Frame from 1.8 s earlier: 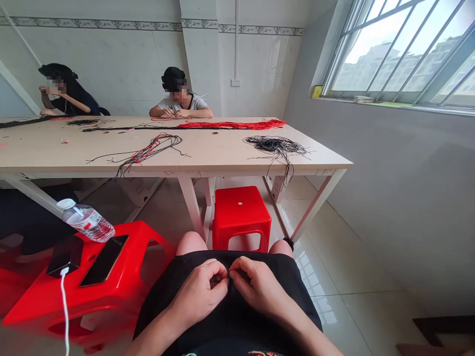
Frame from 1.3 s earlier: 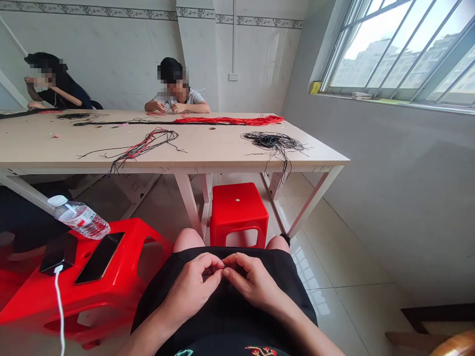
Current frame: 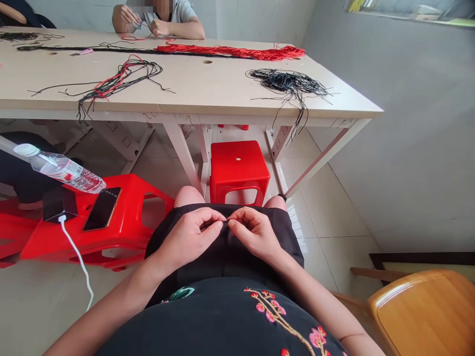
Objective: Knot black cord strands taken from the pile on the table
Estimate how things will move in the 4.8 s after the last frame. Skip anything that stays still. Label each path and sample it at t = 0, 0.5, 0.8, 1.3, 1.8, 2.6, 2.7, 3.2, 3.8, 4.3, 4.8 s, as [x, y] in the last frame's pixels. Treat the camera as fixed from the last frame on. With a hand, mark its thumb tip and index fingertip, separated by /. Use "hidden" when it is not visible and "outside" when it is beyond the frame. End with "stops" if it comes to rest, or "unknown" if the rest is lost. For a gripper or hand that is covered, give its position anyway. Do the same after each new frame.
black cord strand: [226, 221] [225, 222] [225, 222] [224, 224] [228, 222] [229, 221] [228, 222] [220, 228] [219, 216] [237, 216] [239, 209]
left hand: [221, 222]/[225, 223] [222, 221]/[222, 228] [222, 221]/[222, 231] [222, 225]/[221, 233] [226, 224]/[226, 230] [227, 221]/[229, 220] [224, 221]/[229, 221] [215, 228]/[216, 237] [194, 217]/[193, 222] [208, 228]/[205, 232] [193, 217]/[192, 220]
right hand: [229, 223]/[229, 224] [226, 226]/[227, 226] [226, 226]/[227, 227] [228, 228]/[225, 228] [232, 225]/[232, 227] [229, 224]/[229, 227] [230, 225]/[226, 227] [224, 233]/[219, 236] [243, 217]/[242, 223] [271, 207]/[269, 212] [288, 204]/[285, 207]

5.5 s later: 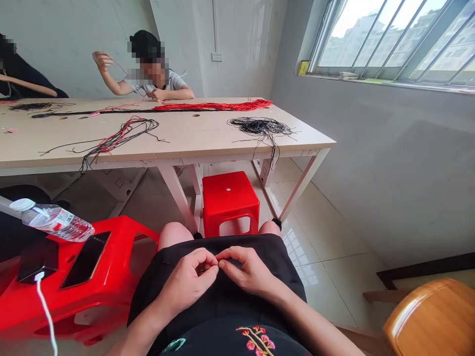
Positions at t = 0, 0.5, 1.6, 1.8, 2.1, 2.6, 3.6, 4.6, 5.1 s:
black cord strand: [218, 261] [219, 266] [226, 262] [226, 261] [224, 261] [224, 267] [217, 237] [207, 244] [206, 243]
left hand: [218, 266]/[216, 273] [217, 269]/[217, 273] [223, 268]/[226, 262] [222, 265]/[224, 263] [221, 262]/[225, 259] [218, 267]/[219, 273] [188, 238]/[186, 242] [180, 241]/[180, 246] [180, 241]/[180, 245]
right hand: [221, 264]/[211, 266] [224, 267]/[220, 271] [229, 258]/[231, 262] [230, 258]/[232, 261] [227, 262]/[228, 265] [226, 267]/[227, 272] [245, 238]/[247, 244] [231, 251]/[230, 253] [231, 251]/[230, 253]

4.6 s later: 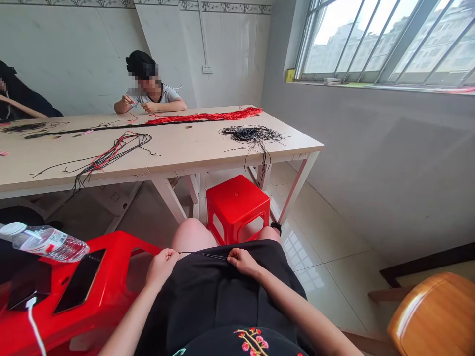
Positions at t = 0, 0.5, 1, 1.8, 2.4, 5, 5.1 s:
black cord strand: [204, 254] [204, 254] [203, 257] [208, 255] [220, 246] [205, 253] [206, 253]
left hand: [176, 254]/[177, 259] [177, 254]/[177, 258] [174, 255]/[173, 259] [182, 251]/[181, 257] [202, 242]/[202, 246] [181, 251]/[180, 253] [180, 251]/[180, 253]
right hand: [229, 260]/[228, 262] [229, 260]/[228, 262] [229, 261]/[228, 264] [231, 259]/[231, 262] [244, 256]/[237, 247] unknown

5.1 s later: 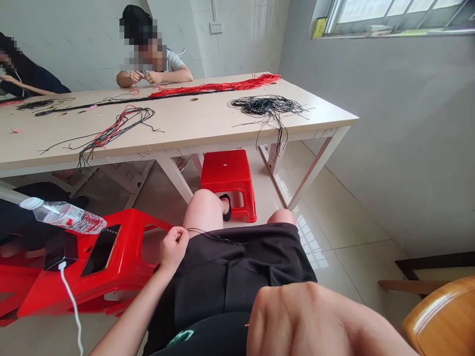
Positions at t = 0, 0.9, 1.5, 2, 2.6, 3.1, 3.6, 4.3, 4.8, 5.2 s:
black cord strand: [212, 235] [183, 240] [206, 222] [209, 224] [199, 227] [208, 219] [197, 224] [200, 213] [203, 207] [202, 204]
left hand: [185, 233]/[185, 235] [196, 234]/[194, 234] [196, 228]/[195, 231] [196, 230]/[196, 233] [199, 231]/[200, 228] [194, 228]/[196, 231] [196, 224]/[195, 230] [195, 215]/[196, 216] [197, 210]/[192, 213] [196, 207]/[192, 209]

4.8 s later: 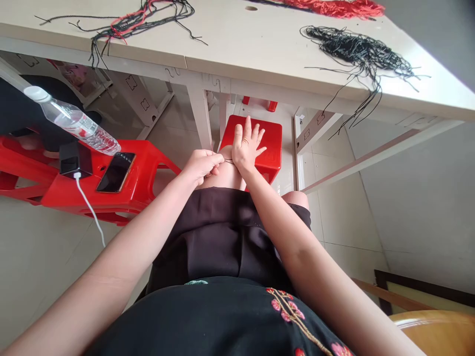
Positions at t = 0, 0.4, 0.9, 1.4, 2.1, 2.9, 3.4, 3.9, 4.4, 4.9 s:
right hand: [238, 125]/[248, 116] [243, 124]/[250, 115] [243, 126]/[245, 124] [243, 128]/[243, 126] [241, 129]/[238, 130] [240, 132]/[235, 134] [240, 132]/[235, 136] [241, 133]/[234, 139] [240, 134]/[234, 145] [240, 134]/[233, 147]

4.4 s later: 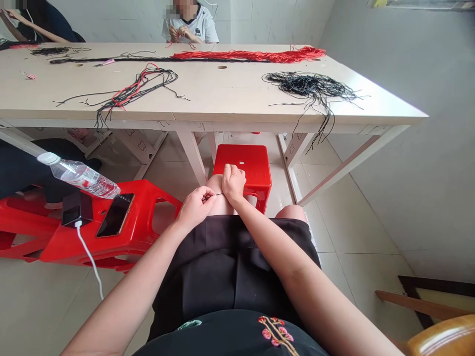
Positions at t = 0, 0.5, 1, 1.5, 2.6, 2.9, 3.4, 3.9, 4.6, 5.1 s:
black cord strand: [218, 194] [219, 194] [218, 194] [218, 195] [220, 184] [224, 194] [230, 204] [230, 202] [228, 208] [234, 235]
left hand: [216, 197]/[214, 198] [215, 196]/[214, 198] [215, 196]/[213, 198] [218, 199]/[215, 194] [213, 187]/[209, 191] [222, 195]/[216, 201] [230, 207]/[225, 213] [229, 205]/[225, 212] [221, 199]/[219, 209] [223, 202]/[223, 206]
right hand: [228, 165]/[224, 174] [228, 165]/[224, 176] [228, 165]/[223, 176] [227, 165]/[223, 176] [230, 194]/[231, 183] [231, 197]/[228, 187] [235, 200]/[231, 198] [231, 205]/[233, 194] [225, 218]/[231, 203] [220, 209]/[219, 204]

